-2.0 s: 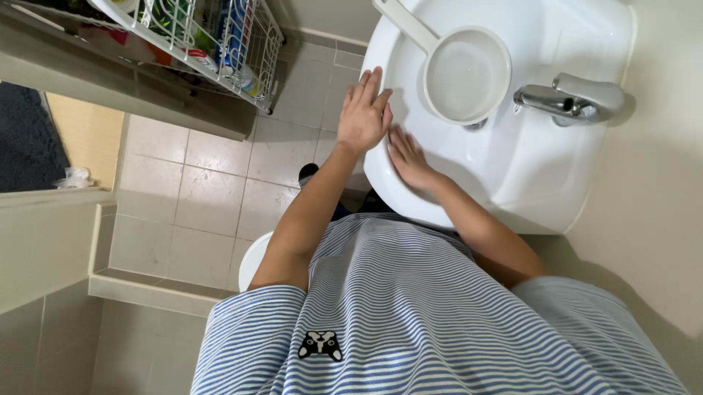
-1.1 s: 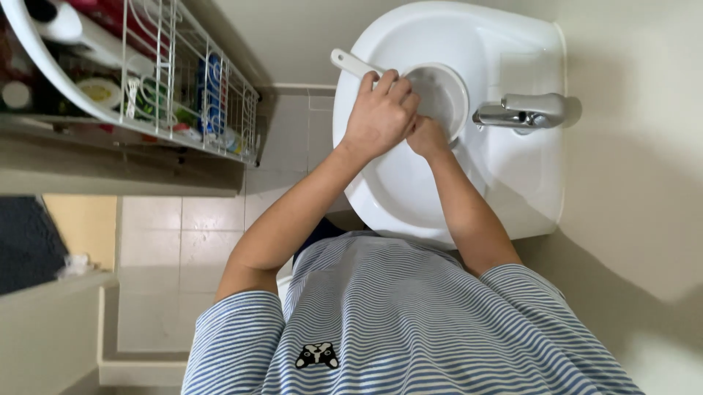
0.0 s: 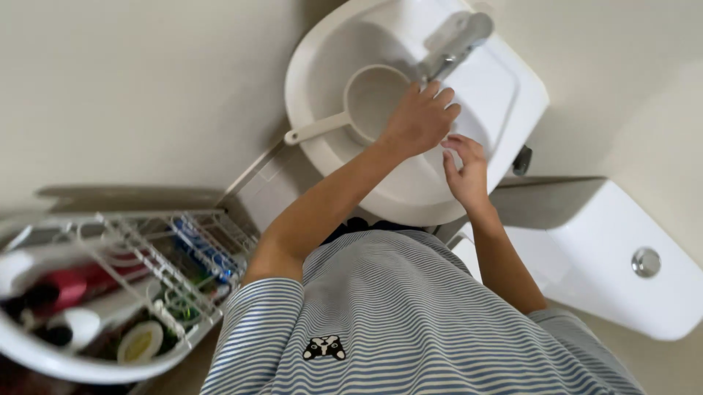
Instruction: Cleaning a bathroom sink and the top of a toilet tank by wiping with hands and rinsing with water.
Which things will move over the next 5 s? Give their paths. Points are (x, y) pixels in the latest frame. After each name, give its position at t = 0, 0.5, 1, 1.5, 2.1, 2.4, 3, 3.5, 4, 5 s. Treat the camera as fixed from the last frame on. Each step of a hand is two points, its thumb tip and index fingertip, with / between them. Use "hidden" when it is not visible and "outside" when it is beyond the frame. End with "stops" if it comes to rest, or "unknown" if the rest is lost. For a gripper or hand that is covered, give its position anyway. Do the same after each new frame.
left hand: (443, 121)/(446, 114) (480, 159)/(482, 158) (481, 204)/(472, 207) (481, 233)/(481, 223) (431, 205)/(439, 201) (409, 185)/(413, 181) (399, 206)/(400, 202) (397, 268)/(426, 262) (388, 276)/(433, 262) (418, 245)/(445, 253)
right hand: (446, 154)/(443, 144) (487, 217)/(492, 215) (475, 263)/(468, 269) (439, 240)/(438, 242) (390, 222)/(394, 214) (387, 227)/(390, 217) (387, 234)/(390, 224) (395, 274)/(417, 270) (415, 267)/(436, 264) (410, 250)/(406, 248)

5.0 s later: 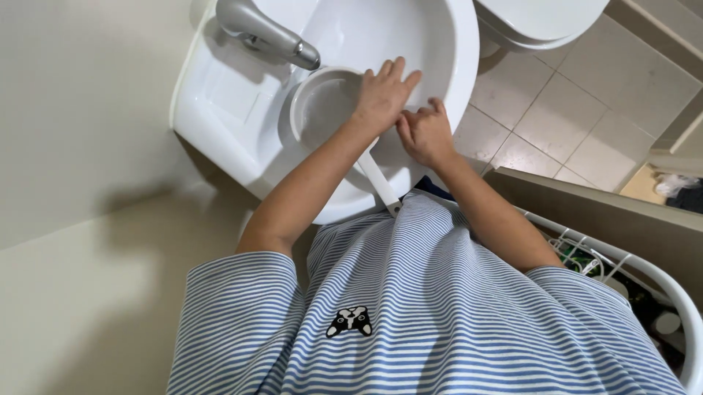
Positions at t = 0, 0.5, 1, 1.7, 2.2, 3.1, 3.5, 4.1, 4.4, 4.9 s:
white plastic water dipper with handle: (337, 116) (344, 118) (350, 109) (317, 112) stops
left hand: (398, 107)/(416, 72) (366, 101)/(367, 96) (363, 106)/(358, 76) (378, 102)/(378, 121) (384, 151)/(367, 136) (335, 171)/(325, 162) (263, 158)/(264, 161) (254, 140)/(240, 124) (249, 141)/(213, 119) (233, 136)/(214, 130)
right hand: (400, 120)/(401, 121) (386, 113)/(394, 108) (392, 90)/(392, 81) (385, 84)/(393, 83) (381, 87)/(389, 93) (353, 177)/(336, 147) (352, 186)/(331, 149) (326, 203)/(290, 175) (316, 218)/(285, 171) (329, 91)/(332, 88)

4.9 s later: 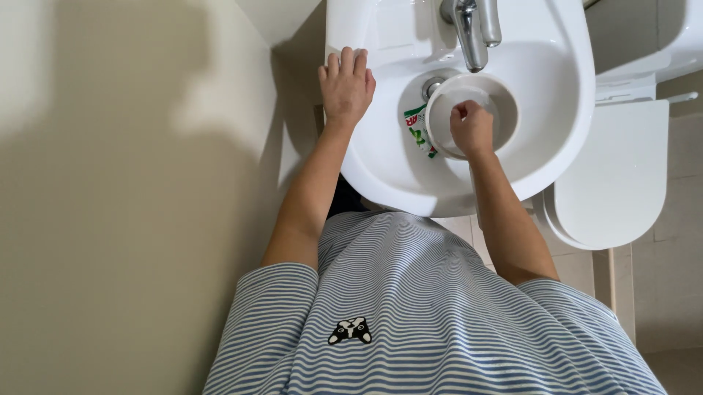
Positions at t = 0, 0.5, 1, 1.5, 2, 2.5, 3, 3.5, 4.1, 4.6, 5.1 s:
left hand: (366, 71)/(361, 53) (368, 61)/(359, 68) (363, 59)/(359, 66) (365, 62)/(357, 31) (370, 61)/(366, 31) (378, 82)/(379, 56) (355, 70)/(353, 38) (337, 82)/(339, 57) (340, 81)/(327, 56) (366, 69)/(340, 41) (388, 69)/(376, 30)
right hand: (454, 109)/(456, 109) (437, 93)/(430, 105) (389, 74)/(396, 43) (379, 86)/(387, 53) (374, 86)/(375, 50) (378, 86)/(389, 46) (419, 109)/(417, 75) (443, 114)/(437, 121) (354, 67)/(348, 38) (386, 93)/(399, 61) (410, 118)/(425, 70)

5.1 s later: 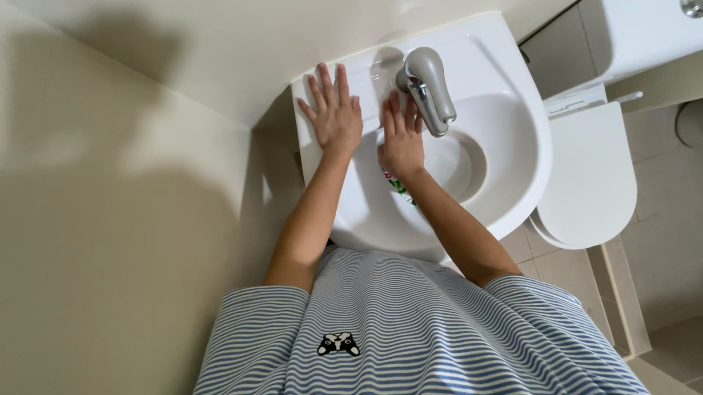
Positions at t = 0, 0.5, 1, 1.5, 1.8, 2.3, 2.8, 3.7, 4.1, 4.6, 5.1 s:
left hand: (358, 100)/(342, 66) (358, 114)/(347, 88) (302, 149)/(295, 130) (293, 157)/(298, 164) (298, 150)/(295, 135) (331, 164)/(334, 150) (338, 165)/(332, 171) (322, 135)/(298, 110) (320, 135)/(298, 113) (314, 134)/(308, 117) (315, 137)/(316, 98)
right hand: (386, 142)/(393, 97) (378, 141)/(374, 96) (332, 186)/(326, 155) (297, 146)/(293, 114) (328, 223)/(311, 199) (335, 215)/(342, 186) (346, 214)/(354, 187) (361, 168)/(353, 170) (332, 165)/(339, 141) (331, 170)/(333, 145) (418, 128)/(419, 128)

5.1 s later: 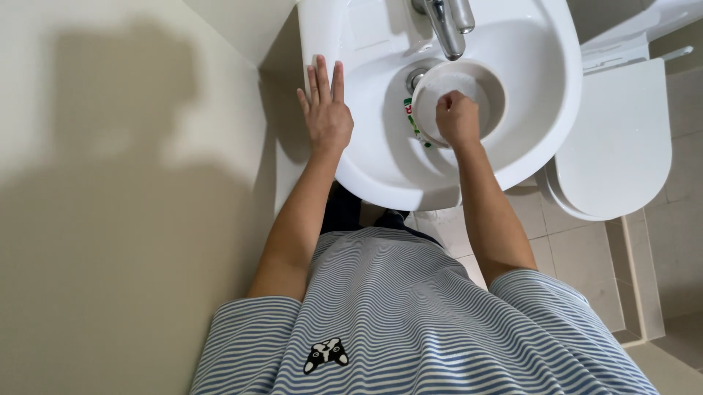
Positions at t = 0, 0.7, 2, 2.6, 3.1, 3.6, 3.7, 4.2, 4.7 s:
left hand: (333, 104)/(335, 61) (330, 96)/(333, 75) (347, 103)/(354, 80) outside unknown
right hand: (442, 95)/(442, 96) (351, 141)/(343, 130) (393, 176)/(408, 163) (400, 145)/(390, 124) outside unknown

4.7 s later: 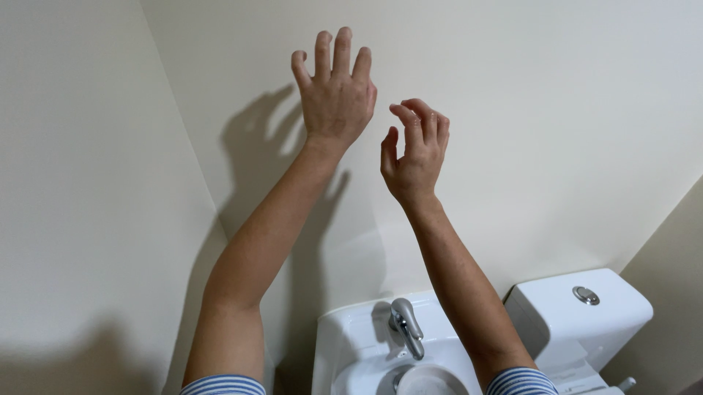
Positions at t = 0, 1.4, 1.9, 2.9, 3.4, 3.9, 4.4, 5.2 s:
left hand: (362, 80)/(358, 58) (358, 305)/(354, 301) (354, 370)/(350, 364) outside/(315, 390) outside/(317, 385) outside/(321, 380) outside outside
right hand: (396, 129)/(394, 108) (375, 340)/(372, 324) outside outside outside/(330, 389) outside outside outside

